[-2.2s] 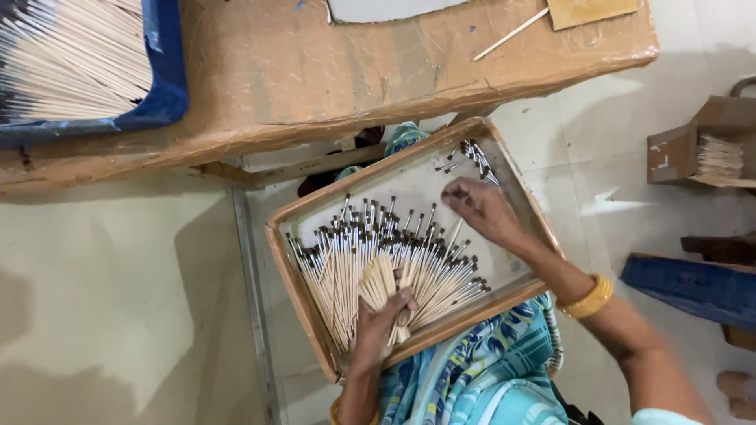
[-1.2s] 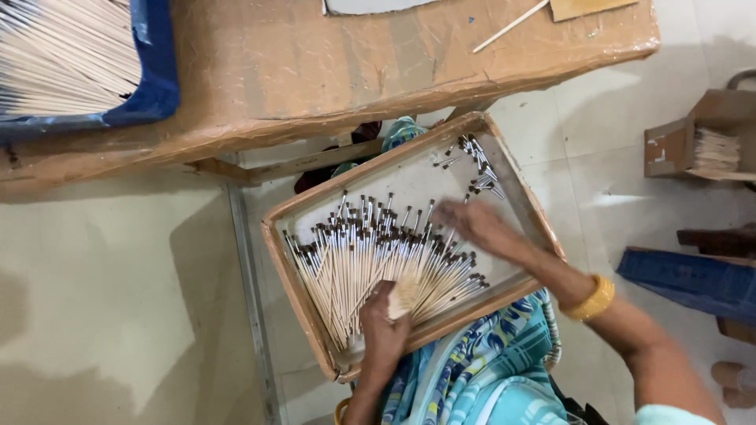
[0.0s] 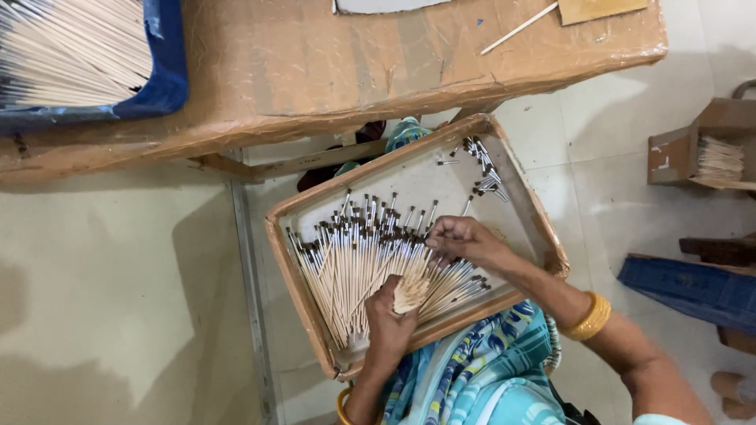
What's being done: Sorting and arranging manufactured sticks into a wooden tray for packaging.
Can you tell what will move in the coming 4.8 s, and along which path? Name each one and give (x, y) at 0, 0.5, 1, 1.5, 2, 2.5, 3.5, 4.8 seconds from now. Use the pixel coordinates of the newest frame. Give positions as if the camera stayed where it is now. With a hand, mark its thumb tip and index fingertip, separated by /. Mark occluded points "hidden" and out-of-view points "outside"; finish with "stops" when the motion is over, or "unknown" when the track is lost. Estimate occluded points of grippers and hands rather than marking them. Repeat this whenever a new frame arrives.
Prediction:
bundle of wooden sticks: (410, 293) (378, 291) (392, 292) (393, 297) (382, 297) (396, 292) (383, 289) (384, 298)
left hand: (415, 299)/(411, 281) (399, 285)/(397, 277) (412, 284)/(417, 273) (392, 307)/(389, 284) (404, 290)/(405, 276) (417, 297)/(414, 280) (403, 286)/(400, 271) (397, 306)/(392, 284)
right hand: (433, 240)/(434, 244) (448, 193)/(446, 186) (450, 229)/(445, 229) (473, 182)/(454, 167) (432, 212)/(429, 216) (431, 247)/(433, 250) (462, 168)/(464, 167) (439, 169)/(436, 151)

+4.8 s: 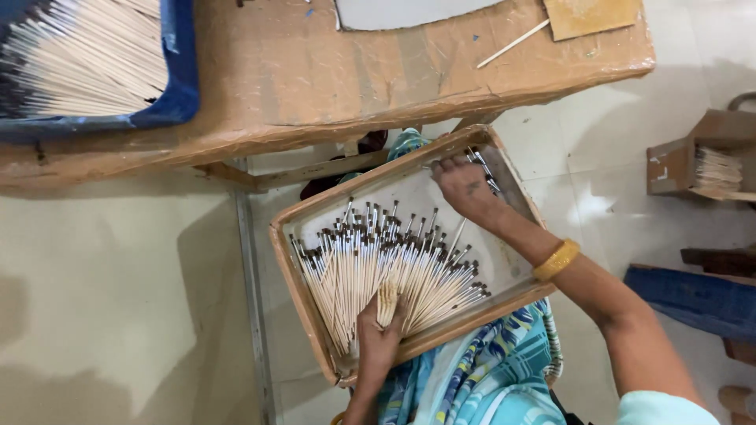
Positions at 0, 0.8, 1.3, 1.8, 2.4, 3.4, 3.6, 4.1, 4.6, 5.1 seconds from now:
bundle of wooden sticks: (386, 305) (393, 296) (399, 300) (388, 308) (392, 303) (369, 305) (377, 303) (392, 300) (378, 307) (384, 295)
left hand: (399, 313)/(394, 291) (412, 290)/(417, 276) (421, 293)/(424, 286) (402, 312)/(395, 293) (412, 299)/(417, 299) (387, 311)/(383, 290) (400, 294)/(394, 281) (417, 293)/(419, 283) (396, 314)/(394, 298) (403, 288)/(407, 276)
right hand: (440, 179)/(436, 161) (447, 226)/(444, 232) (450, 246)/(451, 249) (443, 203)/(446, 191) (440, 236)/(435, 241) (447, 192)/(445, 182) (430, 216)/(432, 213) (438, 248)/(438, 251) (465, 187)/(461, 174) (434, 228)/(431, 229)

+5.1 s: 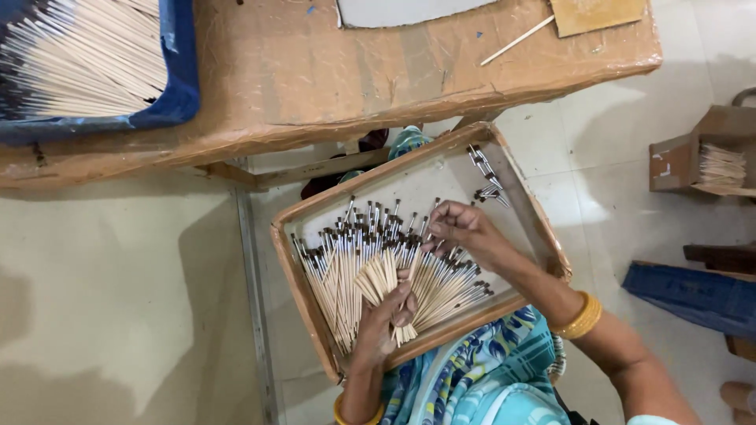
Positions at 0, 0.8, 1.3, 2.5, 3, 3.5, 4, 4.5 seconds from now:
bundle of wooden sticks: (385, 293) (393, 298) (380, 296) (398, 289) (388, 289) (414, 296) (373, 303) (392, 288)
left hand: (405, 286)/(409, 273) (395, 305)/(397, 286) (396, 291)/(399, 284) (400, 305)/(399, 283) (411, 284)/(411, 271) (418, 294)/(417, 277) (385, 303)/(373, 287) (416, 279)/(417, 268)
right hand: (435, 226)/(432, 227) (452, 197)/(448, 196) (464, 163)/(466, 158) (455, 195)/(459, 180) (440, 220)/(439, 222) (432, 242)/(432, 248) (474, 167)/(470, 158) (446, 218)/(444, 221)

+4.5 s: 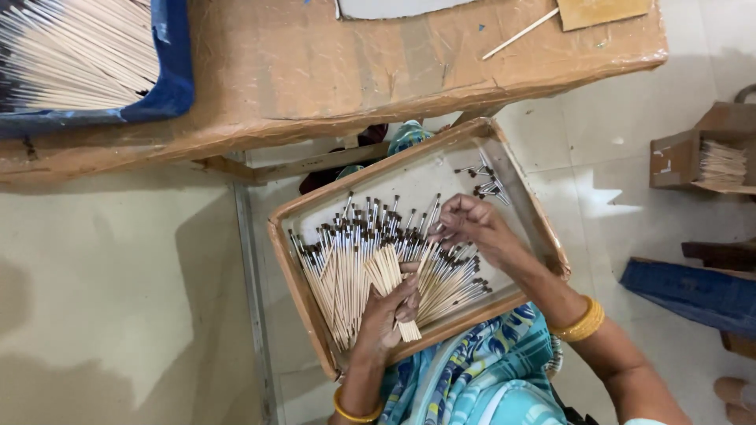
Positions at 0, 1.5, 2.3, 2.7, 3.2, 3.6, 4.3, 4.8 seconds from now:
bundle of wooden sticks: (391, 288) (393, 295) (372, 302) (394, 292) (401, 289) (373, 304) (392, 295) (381, 302)
left hand: (414, 279)/(416, 268) (411, 290)/(417, 279) (385, 304)/(387, 296) (413, 283)/(417, 269) (418, 294)/(419, 281) (387, 304)/(386, 292) (411, 289)/(416, 280) (391, 309)/(390, 294)
right hand: (446, 218)/(443, 221) (444, 234)/(442, 238) (481, 179)/(471, 169) (446, 223)/(442, 227) (437, 243)/(438, 246) (464, 186)/(460, 172) (441, 239)/(441, 243) (471, 176)/(464, 162)

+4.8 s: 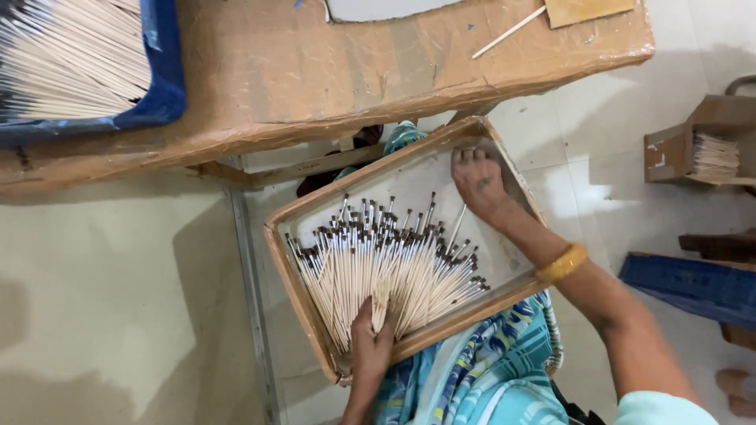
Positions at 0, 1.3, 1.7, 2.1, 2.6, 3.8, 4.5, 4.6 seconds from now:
bundle of wooden sticks: (380, 305) (383, 306) (371, 301) (395, 294) (416, 295) (401, 287) (388, 290) (390, 289)
left hand: (390, 311)/(389, 296) (388, 312)/(386, 292) (387, 300)/(378, 285) (414, 283)/(418, 269) (412, 297)/(416, 274) (419, 291)/(419, 285) (409, 282)/(407, 270) (410, 282)/(410, 268)
right hand: (466, 176)/(458, 162) (473, 210)/(469, 195) (478, 178)/(463, 166) (446, 221)/(439, 226) (439, 237)/(437, 241) (439, 240)/(437, 243) (462, 169)/(458, 165) (467, 165)/(462, 159)

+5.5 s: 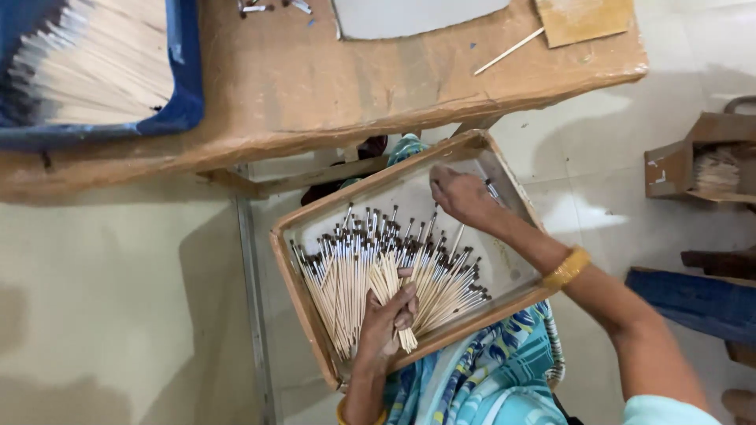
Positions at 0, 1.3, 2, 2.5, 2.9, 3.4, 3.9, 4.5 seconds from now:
bundle of wooden sticks: (391, 297) (390, 301) (416, 306) (382, 305) (394, 301) (412, 306) (374, 307) (397, 294)
left hand: (411, 287)/(409, 274) (406, 298)/(410, 289) (404, 309)/(408, 285) (402, 300)/(404, 285) (413, 299)/(416, 289) (401, 313)/(403, 291) (387, 310)/(389, 298) (416, 290)/(423, 279)
right hand: (439, 191)/(440, 186) (439, 222)/(440, 220) (439, 236)/(438, 233) (436, 220)/(436, 219) (441, 243)/(441, 247) (454, 242)/(459, 246) (473, 202)/(470, 190) (451, 236)/(451, 240)

